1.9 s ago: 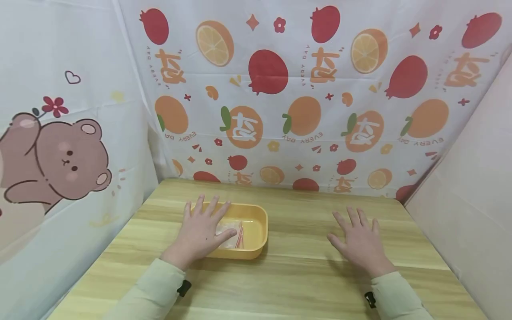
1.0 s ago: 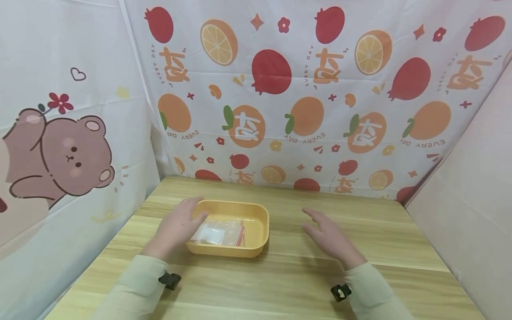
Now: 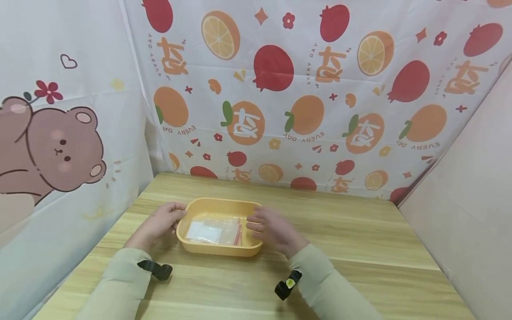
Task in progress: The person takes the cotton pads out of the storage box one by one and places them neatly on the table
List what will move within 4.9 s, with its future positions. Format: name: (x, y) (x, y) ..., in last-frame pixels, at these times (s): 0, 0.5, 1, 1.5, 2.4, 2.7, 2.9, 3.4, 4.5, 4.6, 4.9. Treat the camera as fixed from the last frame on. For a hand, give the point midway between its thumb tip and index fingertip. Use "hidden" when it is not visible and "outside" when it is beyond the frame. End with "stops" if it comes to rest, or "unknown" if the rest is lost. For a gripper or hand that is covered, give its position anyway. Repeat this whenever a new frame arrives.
clear zip bag with white cotton pad: (216, 231) (216, 231) (216, 231) (216, 231) (213, 231) (213, 231) (214, 228) (222, 222) (297, 247) (293, 252) (285, 249)
right hand: (240, 212) (227, 215) (226, 219) (222, 217) (217, 230) (223, 234) (220, 230) (222, 204) (276, 226) (273, 233) (267, 234)

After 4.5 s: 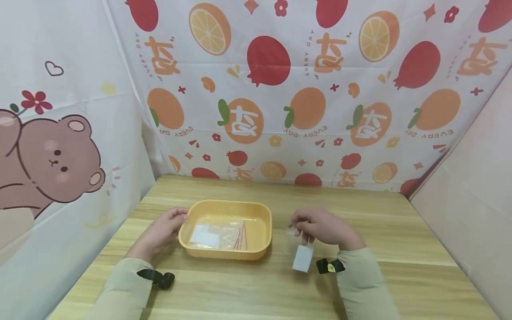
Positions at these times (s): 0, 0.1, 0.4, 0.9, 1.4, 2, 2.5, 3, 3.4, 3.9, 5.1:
clear zip bag with white cotton pad: (301, 250) (298, 255) (290, 251) (289, 250) stops
clear zip bag with white cotton pad: (219, 236) (219, 236) (219, 236) (219, 236) (219, 236) (219, 236) (219, 236) (217, 237) (216, 237) (216, 238) (237, 217)
right hand: (279, 228) (276, 235) (270, 236) (266, 229) (267, 218) (237, 215) (221, 221) (215, 228) (212, 232) (209, 246) (228, 201)

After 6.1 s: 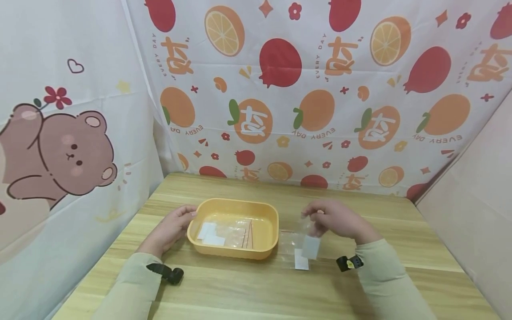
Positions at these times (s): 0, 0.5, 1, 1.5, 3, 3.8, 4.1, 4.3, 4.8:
clear zip bag with white cotton pad: (313, 237) (327, 257) (327, 253) (325, 252) hidden (325, 251) stops
right hand: (293, 217) (308, 236) (306, 234) (301, 231) (248, 214) (233, 217) (232, 216) (230, 218) (222, 231)

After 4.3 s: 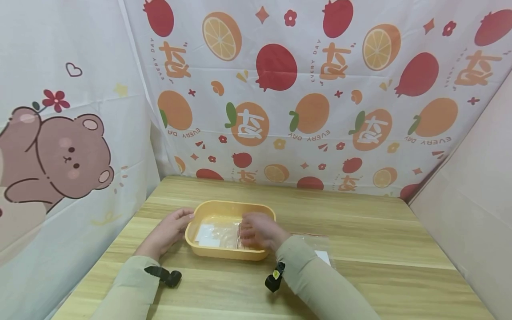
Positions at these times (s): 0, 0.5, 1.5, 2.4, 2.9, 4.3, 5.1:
clear zip bag with white cotton pad: (220, 237) (219, 237) (274, 224) (346, 249) stops
right hand: (228, 219) (220, 233) (259, 205) (322, 233) (325, 238) (321, 231) (290, 223)

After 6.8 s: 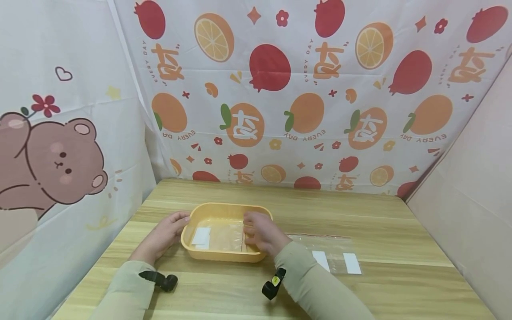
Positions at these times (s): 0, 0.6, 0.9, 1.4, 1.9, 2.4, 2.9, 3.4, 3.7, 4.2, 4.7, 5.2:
clear zip bag with white cotton pad: (219, 236) (219, 236) (218, 237) (218, 236) (220, 235) (239, 226) (259, 220) (304, 237) (339, 250) (379, 271) (383, 273) (377, 263)
right hand: (231, 215) (227, 219) (223, 224) (218, 232) (216, 223) (228, 209) (258, 202) (295, 220) (328, 230) (357, 250) (357, 248) (347, 242)

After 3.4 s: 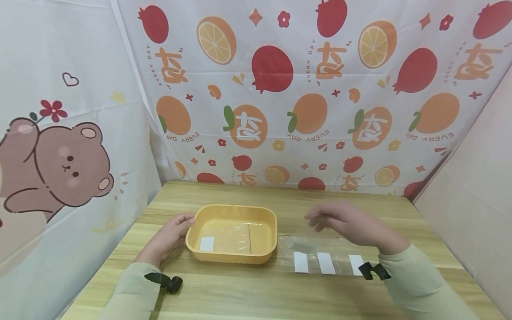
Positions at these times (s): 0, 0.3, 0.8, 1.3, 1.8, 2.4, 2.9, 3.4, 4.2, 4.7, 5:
clear zip bag with white cotton pad: (308, 238) (344, 251) (385, 272) (390, 275) (383, 265) (385, 267) (385, 266) (385, 267) (383, 267) (383, 267) hidden
right hand: (299, 221) (332, 231) (363, 251) (363, 250) (353, 244) (353, 247) (353, 245) (353, 246) (351, 238) (327, 224) (308, 221)

